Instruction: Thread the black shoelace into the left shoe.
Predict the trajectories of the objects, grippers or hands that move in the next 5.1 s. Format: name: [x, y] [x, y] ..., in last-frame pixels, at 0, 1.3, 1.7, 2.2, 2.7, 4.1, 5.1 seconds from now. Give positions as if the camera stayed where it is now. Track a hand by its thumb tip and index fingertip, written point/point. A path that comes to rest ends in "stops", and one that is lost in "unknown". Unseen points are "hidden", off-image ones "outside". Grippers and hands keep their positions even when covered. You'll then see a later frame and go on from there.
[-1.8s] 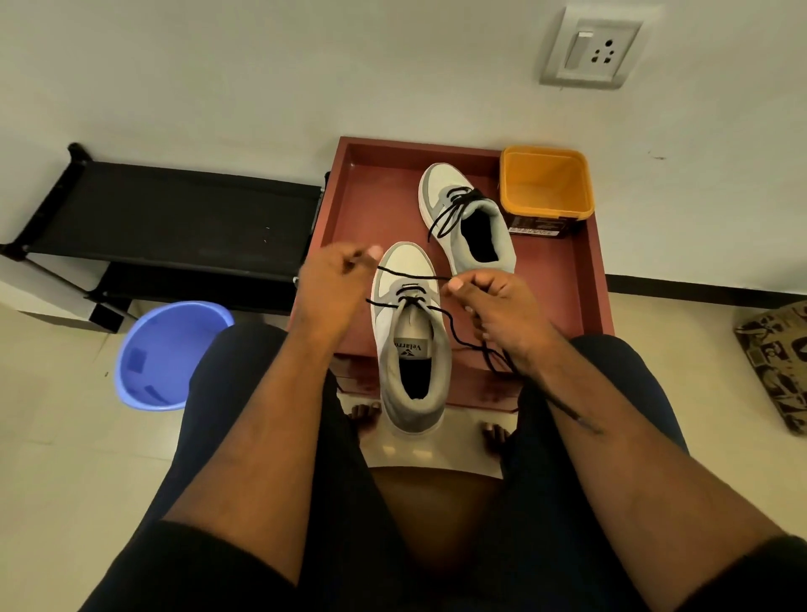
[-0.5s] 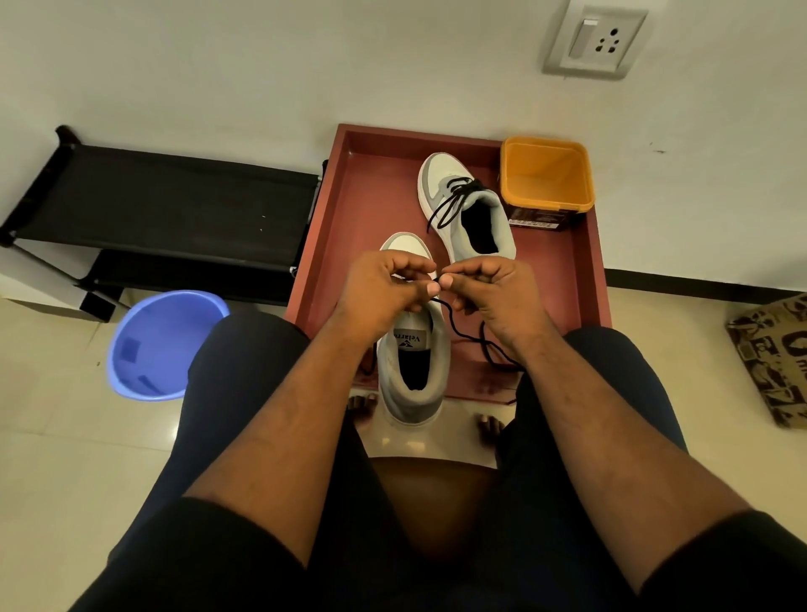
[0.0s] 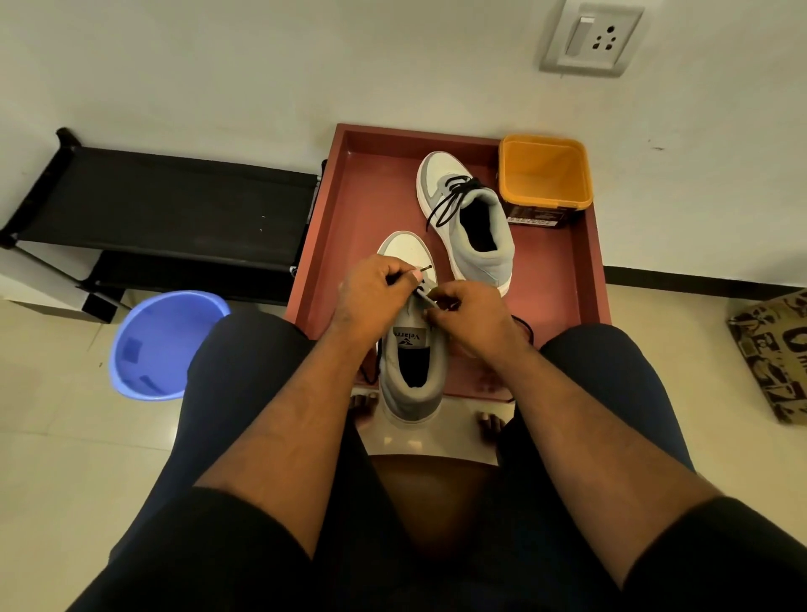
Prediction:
black shoelace: [419, 278] [430, 293] [434, 290] [436, 290] [433, 293] [428, 298] [426, 291]
left hand: [418, 269]/[425, 273] [423, 292]/[424, 297] [408, 291]/[404, 271] [404, 288]/[432, 277] [411, 289]/[431, 277] [400, 279]/[411, 272] [423, 275]/[418, 286]
right hand: [425, 309]/[426, 297] [439, 295]/[433, 298] [499, 244]/[497, 243] [459, 276]/[446, 283] [450, 303]/[438, 300] [462, 320]/[457, 308] [457, 278]/[451, 255]

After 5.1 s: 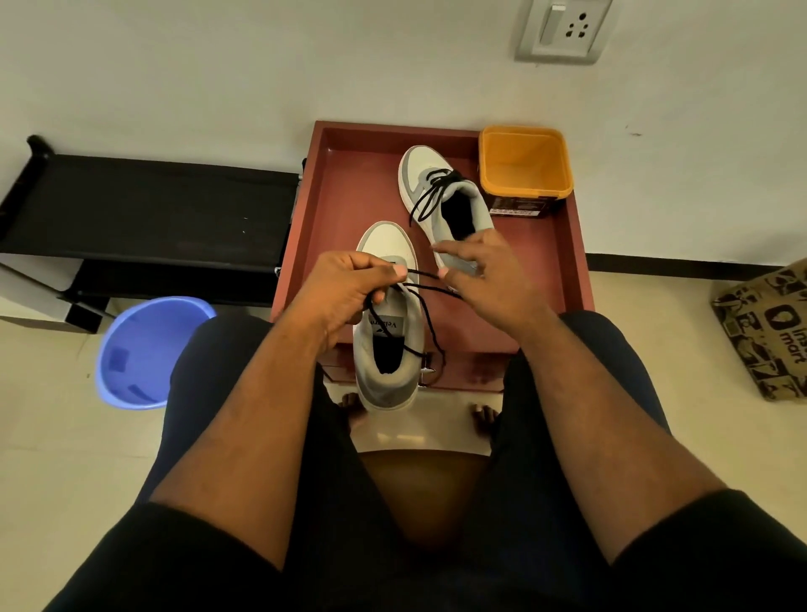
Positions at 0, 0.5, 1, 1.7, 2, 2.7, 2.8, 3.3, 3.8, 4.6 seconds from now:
black shoelace: [409, 285] [405, 283] [400, 278] [393, 282] [397, 284] [386, 288] [392, 291] [389, 288] [402, 287] [401, 286]
left hand: [404, 269]/[400, 281] [397, 284]/[393, 288] [397, 287]/[393, 278] [374, 292]/[380, 299] [383, 294]/[388, 293] [236, 251]/[234, 241] [254, 233]/[233, 223] [275, 241]/[270, 233] [350, 280]/[362, 272] [375, 298]/[383, 292]
right hand: [439, 271]/[433, 248] [420, 289]/[420, 244] [407, 288]/[404, 258] [400, 290]/[395, 286] [398, 289]/[400, 292] [406, 294]/[405, 267] [406, 295]/[410, 262] [408, 299]/[431, 255] [406, 292]/[422, 282] [433, 298]/[423, 298]

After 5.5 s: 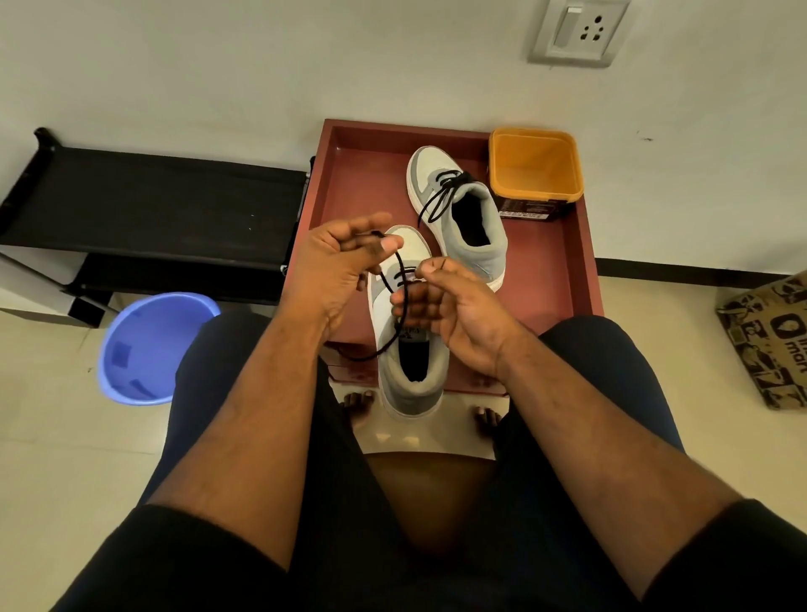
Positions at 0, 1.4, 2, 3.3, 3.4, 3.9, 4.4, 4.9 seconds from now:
black shoelace: [401, 285] [421, 288] [417, 285] [434, 298] [436, 300] [434, 296] [450, 303] [432, 297]
left hand: [395, 245]/[390, 224] [410, 270]/[409, 241] [407, 282]/[411, 284] [417, 300]/[425, 284] [419, 298]/[425, 284] [419, 296]/[425, 281] [413, 299]/[421, 281] [409, 311]/[424, 284]
right hand: [418, 272]/[418, 275] [435, 282]/[433, 272] [427, 311]/[428, 296] [504, 242]/[507, 245] [470, 266]/[460, 267] [448, 303]/[441, 297] [576, 234]/[579, 264] [455, 291]/[450, 301]

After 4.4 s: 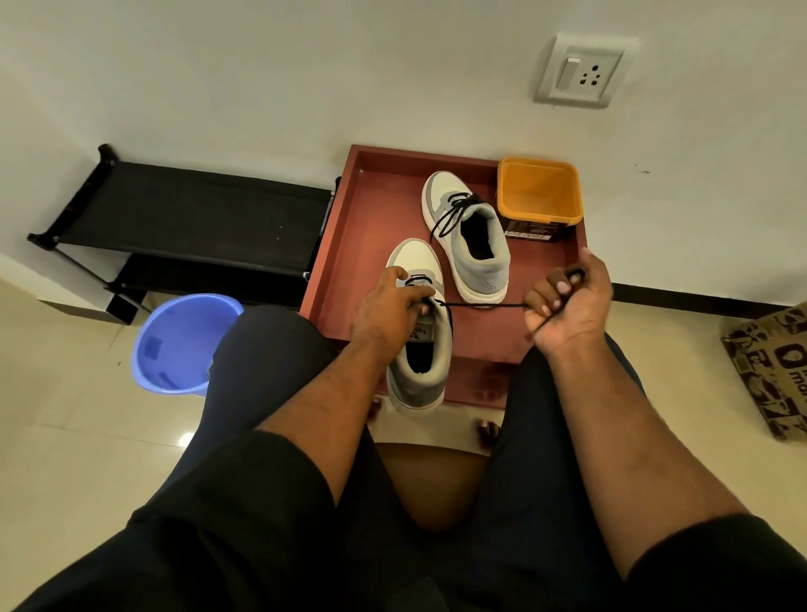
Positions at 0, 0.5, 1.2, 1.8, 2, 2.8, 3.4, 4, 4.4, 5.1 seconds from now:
black shoelace: [454, 304] [439, 299] [447, 319] [434, 299] [438, 295] [422, 301] [426, 300] [421, 294] stops
left hand: [422, 302]/[429, 287] [418, 313]/[432, 290] [421, 313]/[431, 292] [417, 304]/[394, 265] [417, 291]/[413, 266] [419, 319]/[418, 322] [408, 310]/[406, 312] [424, 319]/[416, 311] [408, 315]/[406, 303] [397, 307]/[409, 306]
right hand: [567, 248]/[568, 273] [459, 295]/[454, 304] [478, 311]/[473, 305] [464, 309]/[457, 314] [469, 292]/[459, 267] [446, 307]/[435, 299] [475, 294]/[467, 290] [422, 320]/[411, 302] [434, 308]/[430, 302] [422, 305]/[421, 300]

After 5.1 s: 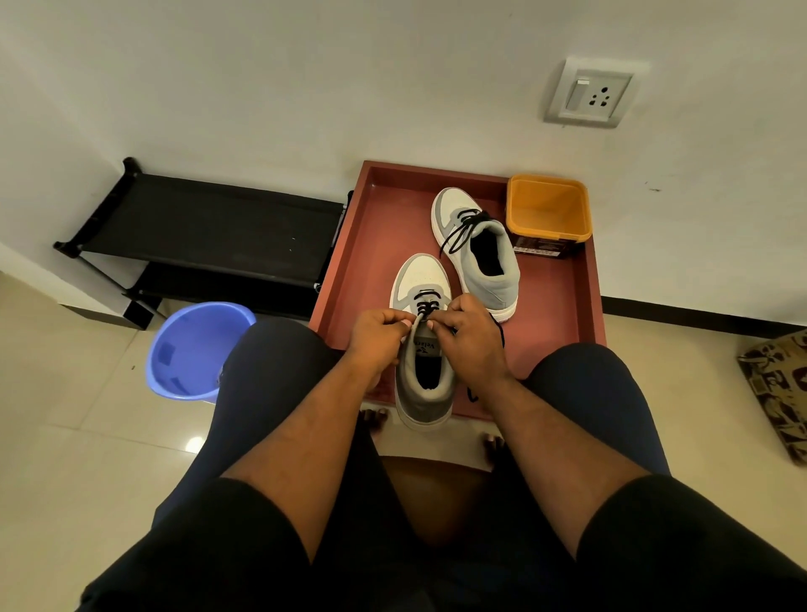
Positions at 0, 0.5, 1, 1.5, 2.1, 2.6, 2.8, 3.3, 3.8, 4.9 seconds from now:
left hand: [405, 322]/[417, 321] [408, 319]/[417, 313] [412, 319]/[420, 315] [275, 265]/[278, 256] [345, 290]/[354, 284] [403, 323]/[409, 315] [405, 319]/[409, 324] [443, 337]/[421, 292] [426, 313]/[412, 282] [409, 331]/[415, 302]
right hand: [430, 320]/[429, 315] [428, 320]/[426, 320] [425, 319]/[423, 319] [444, 328]/[437, 310] [444, 327]/[466, 291] [458, 324]/[445, 322] [457, 323]/[453, 332] [438, 333]/[443, 301] [443, 309]/[445, 306] [437, 342]/[439, 302]

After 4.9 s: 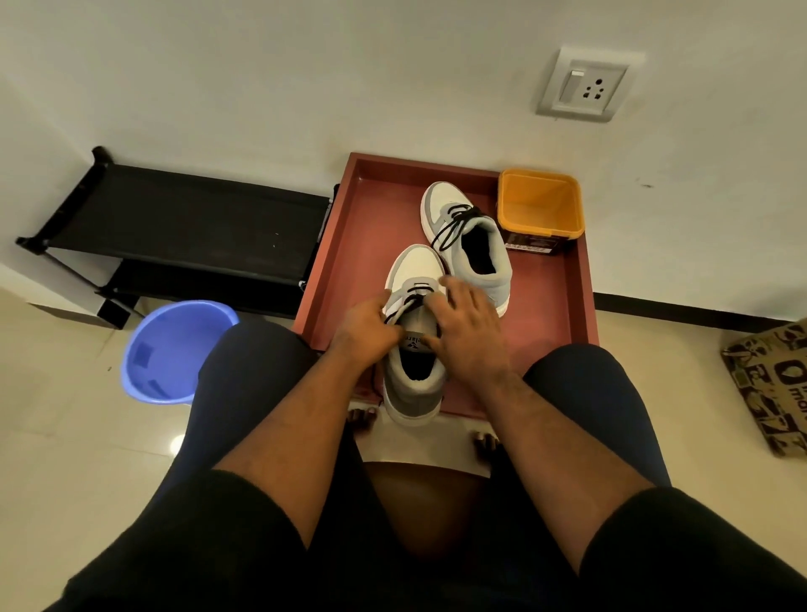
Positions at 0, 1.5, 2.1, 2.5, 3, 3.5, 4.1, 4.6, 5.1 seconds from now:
white and grey sneaker: [414, 334] [408, 345] [409, 350] [411, 361] [412, 361] [415, 362] [412, 358] stops
black shoelace: [412, 300] [412, 300] [447, 342] [435, 334] [421, 326] [408, 317] [408, 317] [409, 315] [411, 312]
left hand: [398, 332]/[404, 301] [418, 324]/[431, 293] [407, 316]/[420, 317] [407, 321]/[417, 325] [424, 332]/[432, 318] [418, 344]/[403, 300] [405, 335]/[398, 320] [377, 328]/[382, 352] [386, 317]/[385, 343]
right hand: [427, 343]/[429, 302] [431, 322]/[428, 321] [448, 331]/[452, 340] [430, 349]/[440, 341] [428, 343]/[428, 334] [434, 331]/[433, 308] [439, 338]/[440, 332] [458, 351]/[442, 352] [438, 332]/[433, 324]

